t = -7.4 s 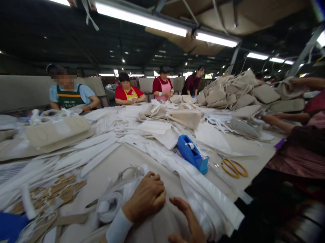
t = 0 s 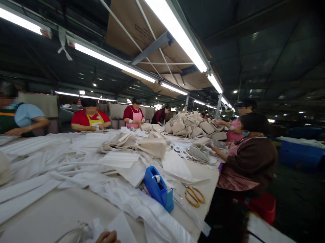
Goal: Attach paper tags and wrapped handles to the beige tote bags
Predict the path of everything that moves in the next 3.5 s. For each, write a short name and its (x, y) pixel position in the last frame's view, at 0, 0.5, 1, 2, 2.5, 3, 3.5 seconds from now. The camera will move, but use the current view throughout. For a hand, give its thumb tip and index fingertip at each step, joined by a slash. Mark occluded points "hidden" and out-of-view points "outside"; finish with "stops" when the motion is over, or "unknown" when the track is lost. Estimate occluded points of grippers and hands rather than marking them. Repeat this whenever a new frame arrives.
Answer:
white foam wrapping sheet: hidden (124, 239) (124, 240) outside outside outside outside

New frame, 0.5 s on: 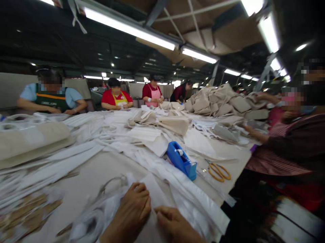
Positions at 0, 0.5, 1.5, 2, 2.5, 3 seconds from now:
beige tote bag: (147, 233) outside outside outside outside outside
white foam wrapping sheet: (155, 192) (155, 193) (165, 205) (160, 210) (156, 215) (164, 223)
left hand: (148, 197)/(149, 210) (145, 194)/(144, 209) (146, 195)/(145, 209) (146, 203)/(141, 211) (153, 206)/(153, 209) (151, 201)/(156, 205)

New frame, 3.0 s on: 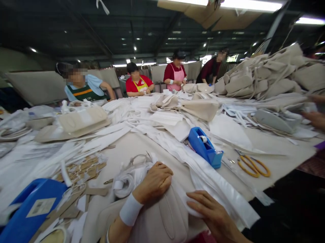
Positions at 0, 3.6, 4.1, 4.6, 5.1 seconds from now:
beige tote bag: (155, 219) hidden (167, 204) (163, 209) (158, 214)
white foam wrapping sheet: (182, 197) (172, 191) (176, 196) stops
left hand: (171, 178)/(175, 181) (168, 184)/(167, 185) (168, 185)/(169, 186) unknown
right hand: (200, 213)/(187, 207) (173, 187)/(172, 189) (176, 195)/(176, 191) unknown

